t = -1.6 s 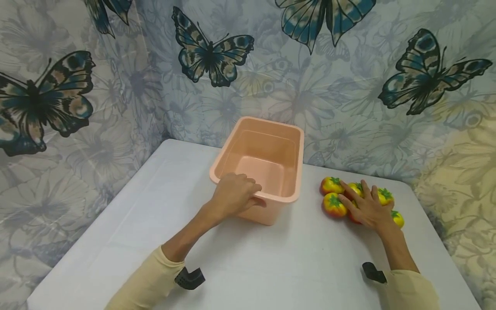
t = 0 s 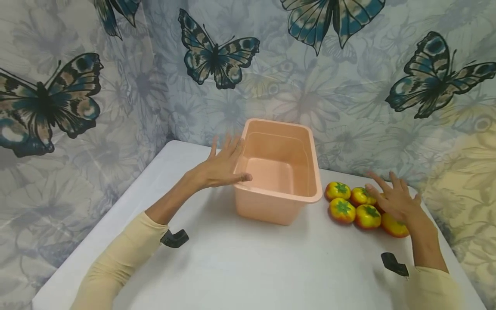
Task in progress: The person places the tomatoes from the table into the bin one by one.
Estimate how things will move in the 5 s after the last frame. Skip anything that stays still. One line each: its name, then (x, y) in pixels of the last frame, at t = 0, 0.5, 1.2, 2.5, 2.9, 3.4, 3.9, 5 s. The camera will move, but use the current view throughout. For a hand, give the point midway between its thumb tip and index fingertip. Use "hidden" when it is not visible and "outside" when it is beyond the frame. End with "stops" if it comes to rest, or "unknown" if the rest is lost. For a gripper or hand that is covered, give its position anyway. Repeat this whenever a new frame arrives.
yellow-red tomato: (395, 226) (395, 226) (395, 226) (405, 221) (411, 192) (373, 169) (327, 158) (252, 186)
right hand: (378, 178) (405, 167) (413, 185) (412, 222) (422, 194) (381, 175) (333, 162) (307, 162)

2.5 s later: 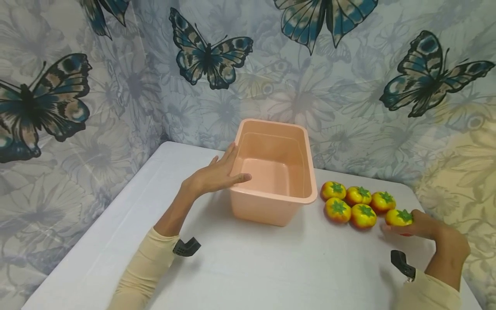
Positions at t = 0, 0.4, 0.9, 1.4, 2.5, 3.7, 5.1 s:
yellow-red tomato: (400, 220) (405, 191) (368, 169) (322, 159) (246, 187) stops
right hand: (407, 221) (417, 193) (375, 175) (328, 163) (302, 163) (355, 169) (396, 199)

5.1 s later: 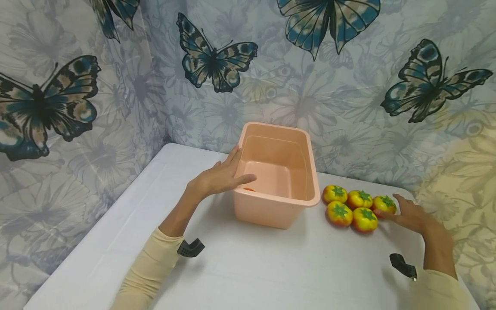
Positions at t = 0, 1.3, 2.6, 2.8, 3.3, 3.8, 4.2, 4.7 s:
yellow-red tomato: (384, 206) (401, 197) (396, 173) (392, 171) (367, 163) (329, 152) (297, 159) (277, 193)
right hand: (397, 203) (414, 199) (404, 174) (400, 171) (373, 163) (333, 152) (301, 159) (294, 157)

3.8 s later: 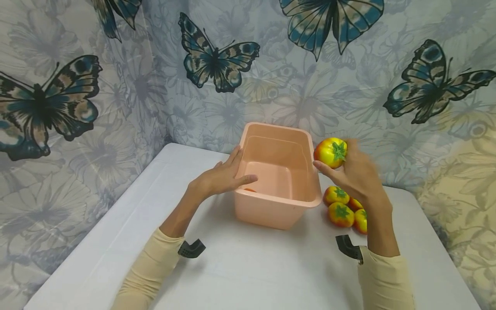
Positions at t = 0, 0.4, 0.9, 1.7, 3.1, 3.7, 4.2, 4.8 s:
yellow-red tomato: (331, 153) (298, 160) (278, 194) stops
yellow-red tomato: (361, 221) (361, 221) (361, 221) (361, 221) (361, 221) (361, 221) (368, 215) (378, 206)
right hand: (335, 154) (303, 160) (296, 158) (334, 165) (384, 207) (377, 218) unknown

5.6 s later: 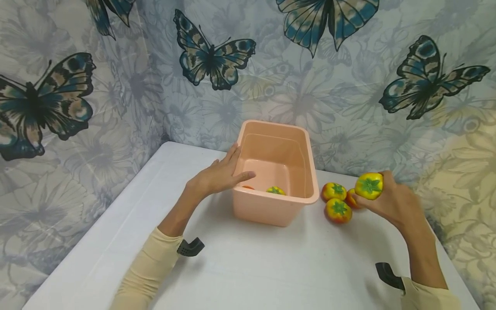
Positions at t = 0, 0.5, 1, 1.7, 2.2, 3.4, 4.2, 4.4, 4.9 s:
yellow-red tomato: (370, 186) (366, 183) (362, 179) (342, 168) (311, 164) (263, 167) stops
right hand: (375, 188) (375, 182) (370, 178) (346, 168) (313, 165) (309, 161) (330, 160) (337, 160) (356, 162)

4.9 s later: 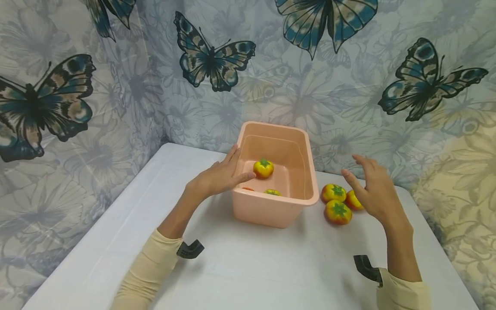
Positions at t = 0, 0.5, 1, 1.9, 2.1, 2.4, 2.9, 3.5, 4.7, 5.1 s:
yellow-red tomato: (355, 201) (355, 201) (355, 201) (362, 199) (368, 196) (368, 193) (362, 173) (305, 171) hidden hidden
right hand: (356, 163) (365, 168) (377, 186) (373, 201) (379, 198) (378, 194) (368, 175) (308, 163) (340, 179) (353, 198)

